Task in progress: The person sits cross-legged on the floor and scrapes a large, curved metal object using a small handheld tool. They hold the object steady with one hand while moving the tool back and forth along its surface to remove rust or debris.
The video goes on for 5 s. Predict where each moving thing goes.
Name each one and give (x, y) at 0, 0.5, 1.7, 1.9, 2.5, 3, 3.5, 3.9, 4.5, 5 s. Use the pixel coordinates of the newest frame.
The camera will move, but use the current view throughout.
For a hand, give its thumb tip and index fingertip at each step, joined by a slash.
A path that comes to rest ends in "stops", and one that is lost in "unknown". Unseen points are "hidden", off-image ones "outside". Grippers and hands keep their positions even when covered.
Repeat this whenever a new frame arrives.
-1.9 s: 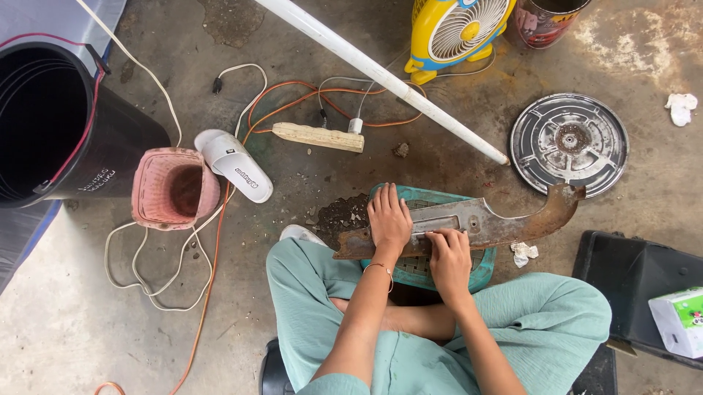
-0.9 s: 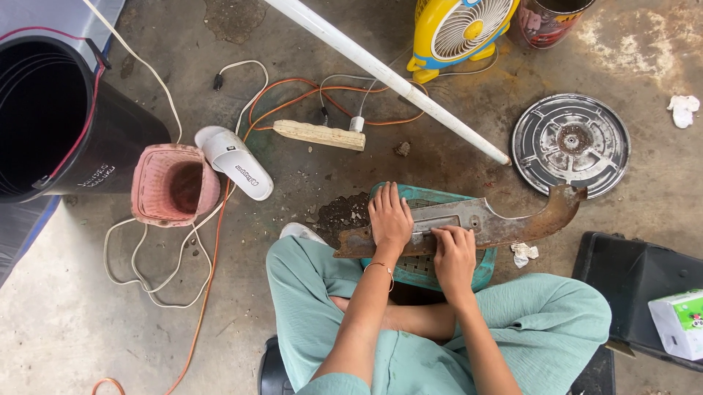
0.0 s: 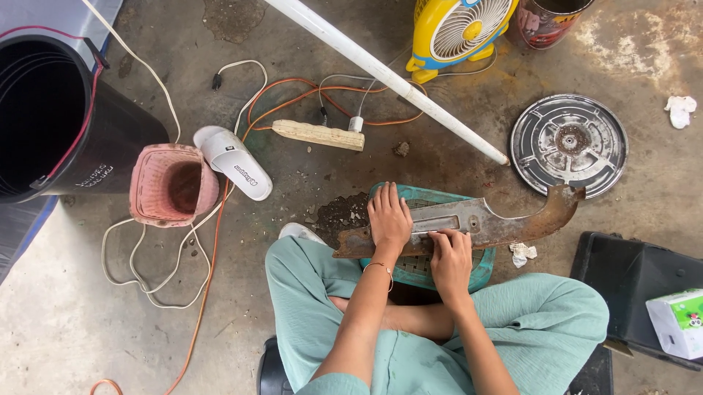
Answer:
small dark scraping tool: (434, 234) (452, 199) (442, 220) (432, 234) (447, 207) (438, 222) (449, 209) (440, 223) (451, 210) (439, 236)
right hand: (437, 239)/(430, 236) (462, 202)/(457, 198) (446, 224)/(440, 224) (435, 240)/(428, 238) (455, 209)/(451, 208) (446, 225)/(439, 224) (453, 211)/(449, 208) (446, 225)/(441, 224) (458, 216)/(454, 213) (438, 243)/(440, 237)

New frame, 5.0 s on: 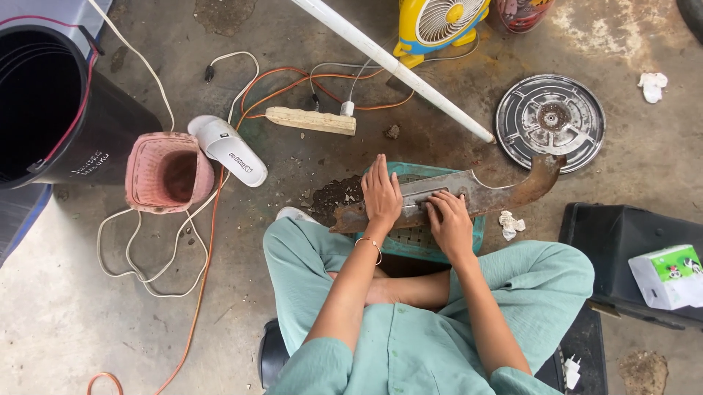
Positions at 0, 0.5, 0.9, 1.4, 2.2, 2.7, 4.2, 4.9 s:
curved rusty metal guard: (459, 196) (456, 193) (463, 190) (452, 180) stops
small dark scraping tool: (428, 199) (437, 204) (442, 199) (439, 199) (428, 190) (425, 187) (406, 187) (431, 164)
left hand: (393, 173)/(384, 154) (420, 210)/(391, 168) (419, 231)/(394, 172) (418, 216)/(391, 174) (397, 184)/(392, 181) (397, 180)/(396, 181) (377, 181)/(374, 166) (376, 183)/(373, 168)
right hand: (428, 204)/(429, 199) (427, 251)/(454, 202) (441, 263)/(436, 204) (444, 255)/(441, 195) (428, 199)/(423, 190) (418, 199)/(419, 188) (406, 189)/(405, 181) (434, 168)/(440, 158)

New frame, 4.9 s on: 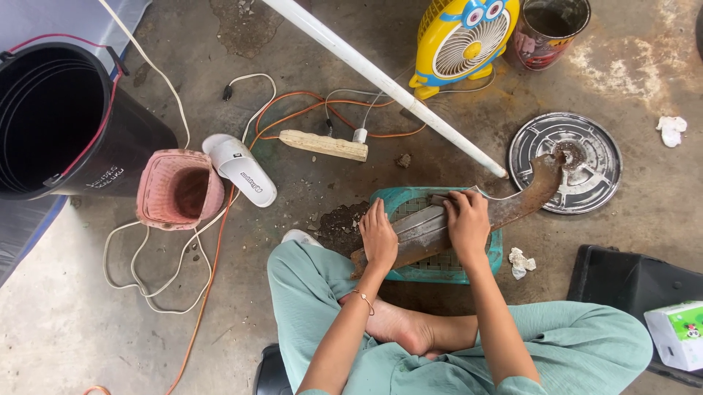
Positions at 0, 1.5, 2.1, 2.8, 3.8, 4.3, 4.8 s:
small dark scraping tool: (442, 200) (441, 201) (442, 202) (432, 212) (439, 208) (447, 193) (443, 195)
right hand: (445, 204)/(451, 195) (444, 205)/(448, 197) (447, 205)/(446, 200) (436, 216)/(434, 208) (443, 212)/(443, 208) (457, 199)/(451, 192) (455, 202)/(448, 193)

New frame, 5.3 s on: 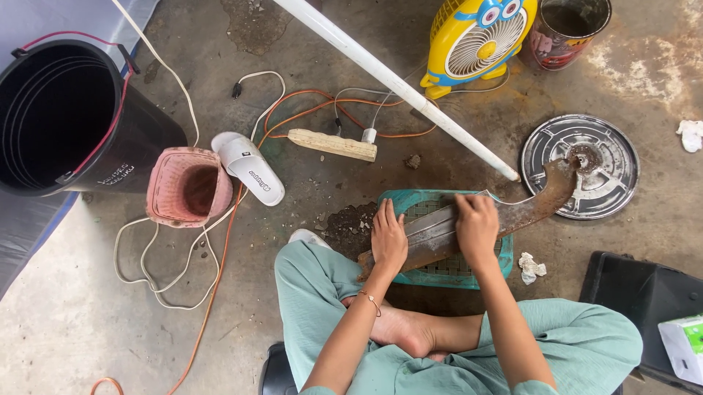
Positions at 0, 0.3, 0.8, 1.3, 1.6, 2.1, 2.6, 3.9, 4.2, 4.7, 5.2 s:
small dark scraping tool: (453, 199) (423, 221) (450, 202) (458, 194) (424, 214) (428, 209) (437, 205) (438, 215) (434, 216) (455, 206) (468, 199)
right hand: (466, 206)/(456, 197) (435, 224)/(424, 216) (459, 203)/(450, 198) (466, 199)/(457, 191) (434, 217)/(423, 212) (441, 214)/(425, 210) (445, 210)/(432, 204) (450, 219)/(437, 217) (446, 221)/(434, 217) (467, 212)/(454, 206) (478, 201)/(469, 196)

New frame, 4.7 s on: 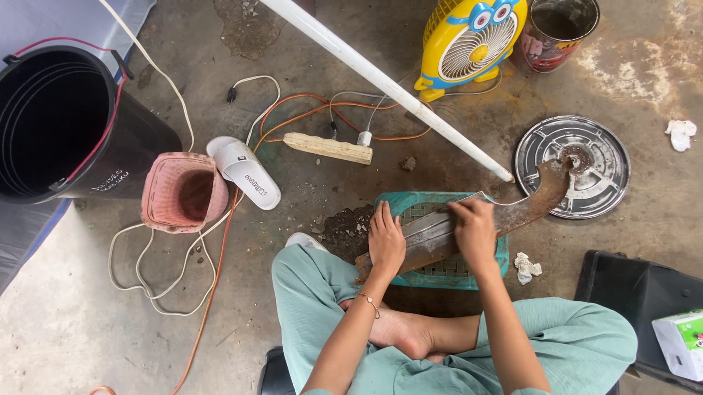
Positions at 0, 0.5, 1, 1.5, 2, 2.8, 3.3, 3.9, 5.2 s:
small dark scraping tool: (449, 207) (463, 200) (447, 205) (429, 219) (416, 229) (428, 217) (416, 225) (421, 221) (443, 208)
right hand: (462, 214)/(449, 208) (472, 203)/(463, 198) (460, 208)/(448, 203) (443, 220)/(429, 218) (428, 236)/(416, 229) (441, 219)/(428, 216) (429, 230)/(415, 223) (432, 222)/(419, 219) (454, 213)/(442, 208)

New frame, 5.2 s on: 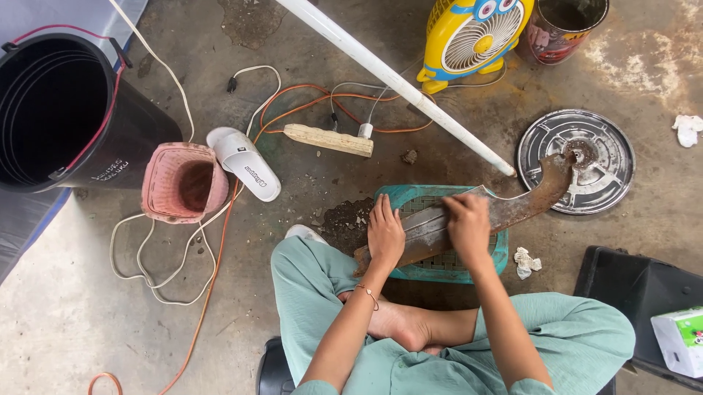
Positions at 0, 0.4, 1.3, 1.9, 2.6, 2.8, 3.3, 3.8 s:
small dark scraping tool: (445, 202) (446, 201) (469, 192) (470, 192) (448, 200) (478, 186) (421, 218) (433, 212)
right hand: (456, 208)/(443, 202) (458, 204)/(446, 200) (479, 194)/(467, 189) (481, 196)/(470, 190) (459, 203)/(447, 199) (490, 191)/(479, 184) (434, 221)/(422, 218) (443, 216)/(432, 211)

